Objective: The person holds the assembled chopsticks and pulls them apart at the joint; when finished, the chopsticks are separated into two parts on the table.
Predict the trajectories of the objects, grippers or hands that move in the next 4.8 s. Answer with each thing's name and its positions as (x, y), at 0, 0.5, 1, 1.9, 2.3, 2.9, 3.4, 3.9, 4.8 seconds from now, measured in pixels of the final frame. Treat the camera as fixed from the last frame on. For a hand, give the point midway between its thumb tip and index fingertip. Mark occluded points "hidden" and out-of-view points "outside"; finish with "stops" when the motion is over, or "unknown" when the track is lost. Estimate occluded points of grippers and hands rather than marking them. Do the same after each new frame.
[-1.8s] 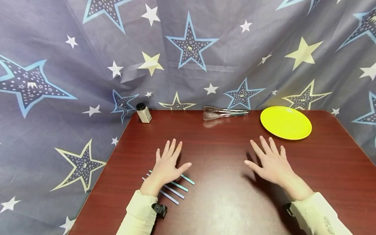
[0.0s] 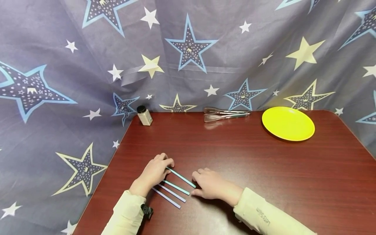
light blue chopstick tip half: (169, 168) (171, 169) (174, 170) (200, 169) (211, 171) (219, 171) (219, 166) (211, 155) (212, 149)
light blue chopstick handle half: (186, 181) (187, 180) (192, 179) (221, 169) (231, 171) (233, 170) (240, 167) (244, 165) (245, 175)
left hand: (167, 169) (168, 170) (170, 171) (192, 168) (208, 170) (218, 171) (219, 164) (208, 155) (207, 150)
right hand: (190, 187) (190, 185) (194, 182) (219, 170) (219, 172) (226, 172) (231, 167) (238, 166) (239, 175)

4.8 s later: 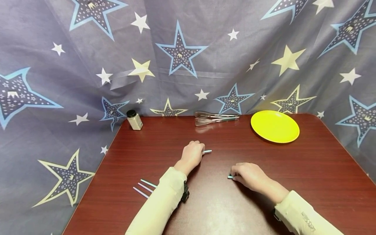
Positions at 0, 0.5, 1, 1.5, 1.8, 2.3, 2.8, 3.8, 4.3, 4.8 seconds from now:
light blue chopstick handle half: (235, 177) (234, 178) (234, 183) (236, 185) (239, 185) stops
left hand: (199, 153) (200, 154) (200, 154) (196, 155) (191, 162) (180, 172) (164, 176) (152, 182) stops
right hand: (230, 178) (229, 180) (228, 181) (228, 181) (228, 181) (226, 180) (215, 180) (186, 192) (176, 194) (172, 195)

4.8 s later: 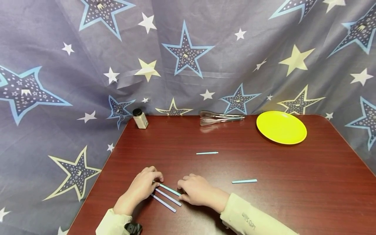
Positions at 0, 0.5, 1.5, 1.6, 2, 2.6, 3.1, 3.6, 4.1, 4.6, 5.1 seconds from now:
turquoise chopstick tip half: (160, 185) (160, 185) (167, 184) (168, 183) (174, 180) (195, 180) (209, 182) (222, 187) (224, 188) (224, 187) (225, 184)
turquoise chopstick handle half: (175, 192) (175, 192) (183, 188) (184, 187) (194, 183) (215, 179) (228, 182) stops
left hand: (157, 182) (156, 182) (161, 181) (161, 180) (170, 176) (190, 177) (204, 180) (215, 186) (216, 186) (219, 185) (221, 183)
right hand: (176, 194) (176, 195) (186, 188) (187, 187) (195, 181) (214, 178) (227, 181) (225, 186) (224, 185) stops

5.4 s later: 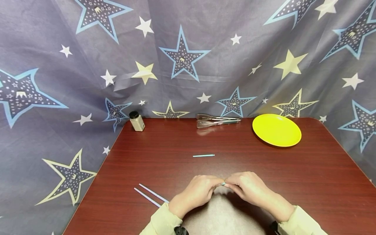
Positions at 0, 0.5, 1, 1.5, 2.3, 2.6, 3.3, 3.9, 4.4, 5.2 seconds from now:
turquoise chopstick tip half: (221, 184) (221, 185) (210, 179) (203, 170) (204, 164) (205, 162) (205, 158) stops
turquoise chopstick handle half: (227, 184) (228, 185) (234, 180) (242, 175) (246, 173) (245, 172) (243, 172) (241, 175) stops
left hand: (218, 185) (218, 186) (208, 178) (197, 171) (198, 163) (198, 163) (198, 158) (200, 157) stops
right hand: (221, 185) (222, 187) (228, 183) (237, 176) (241, 175) (242, 173) (239, 174) (237, 176) stops

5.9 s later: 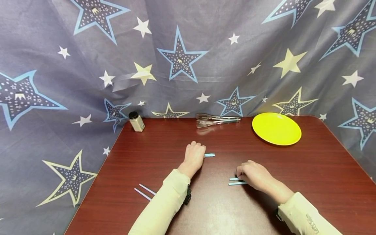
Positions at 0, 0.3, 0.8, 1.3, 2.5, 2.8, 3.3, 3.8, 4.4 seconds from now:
left hand: (199, 154) (199, 153) (197, 153) (191, 161) (166, 180) (161, 182) (150, 184) (150, 189) (150, 191)
right hand: (237, 177) (238, 178) (235, 179) (231, 178) (216, 180) (209, 183) (196, 191) (183, 200) (175, 203)

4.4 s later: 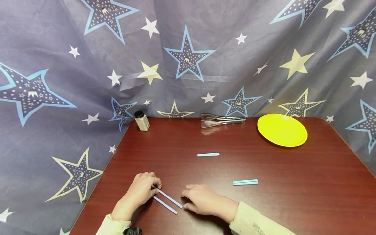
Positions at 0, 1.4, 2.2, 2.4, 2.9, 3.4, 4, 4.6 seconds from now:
lavender chopstick: (163, 194) (179, 190) (193, 186) (198, 186) (212, 184) (221, 181) (229, 180) (231, 177)
left hand: (156, 189) (161, 185) (183, 181) (187, 181) (201, 181) (212, 181) (218, 180) (222, 177)
right hand: (180, 202) (184, 198) (195, 186) (198, 186) (207, 182) (217, 180) (222, 179) (223, 177)

